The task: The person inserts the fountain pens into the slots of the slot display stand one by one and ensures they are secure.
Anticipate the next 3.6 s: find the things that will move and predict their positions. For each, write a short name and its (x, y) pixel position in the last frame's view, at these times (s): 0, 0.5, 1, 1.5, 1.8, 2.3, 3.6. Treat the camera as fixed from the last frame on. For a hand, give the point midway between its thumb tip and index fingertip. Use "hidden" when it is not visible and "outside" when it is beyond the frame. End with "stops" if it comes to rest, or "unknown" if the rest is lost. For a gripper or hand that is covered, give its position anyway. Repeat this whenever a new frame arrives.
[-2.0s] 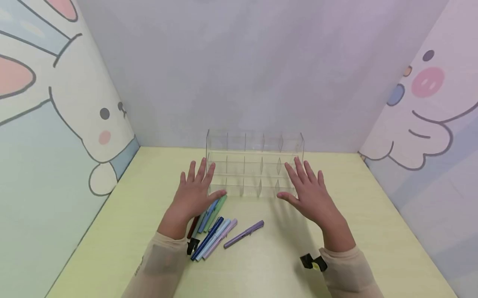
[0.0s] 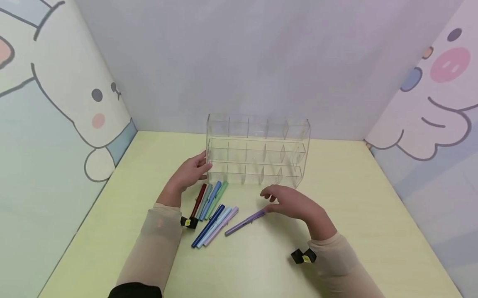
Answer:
dark purple fountain pen: (245, 223) (245, 222) (244, 221) (251, 210) (264, 192) (280, 171) (275, 116)

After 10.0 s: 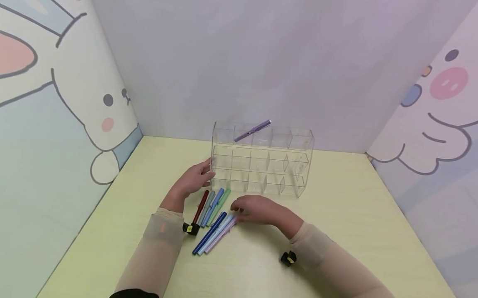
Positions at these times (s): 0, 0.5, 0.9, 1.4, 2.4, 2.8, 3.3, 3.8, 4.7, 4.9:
lilac fountain pen: (223, 234) (223, 235) (223, 234) (223, 232) (235, 218) (244, 205) (261, 188) (277, 174) (291, 145) (292, 140)
right hand: (232, 219) (235, 221) (236, 221) (237, 220) (243, 202) (255, 189) (275, 175) (293, 162) (310, 135) (312, 130)

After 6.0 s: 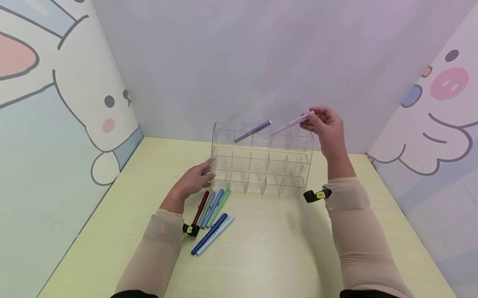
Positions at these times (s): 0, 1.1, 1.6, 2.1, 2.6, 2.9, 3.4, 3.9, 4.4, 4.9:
lilac fountain pen: (293, 123) (273, 133) stops
right hand: (312, 112) (288, 121) (289, 121) (311, 127) (308, 144) (300, 151) (272, 166) (238, 196) (227, 216) (230, 221)

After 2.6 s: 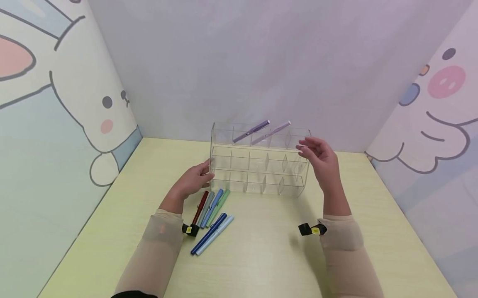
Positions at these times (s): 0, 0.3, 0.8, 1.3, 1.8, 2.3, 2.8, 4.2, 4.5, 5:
pale blue fountain pen: (215, 236) (215, 236) (215, 236) (215, 236) (215, 236) (215, 235) (214, 234) (250, 197) (263, 187) (282, 167)
right hand: (306, 144) (298, 151) (270, 166) (237, 196) (226, 216) (229, 221) (230, 223) (262, 188) (275, 175) (299, 155)

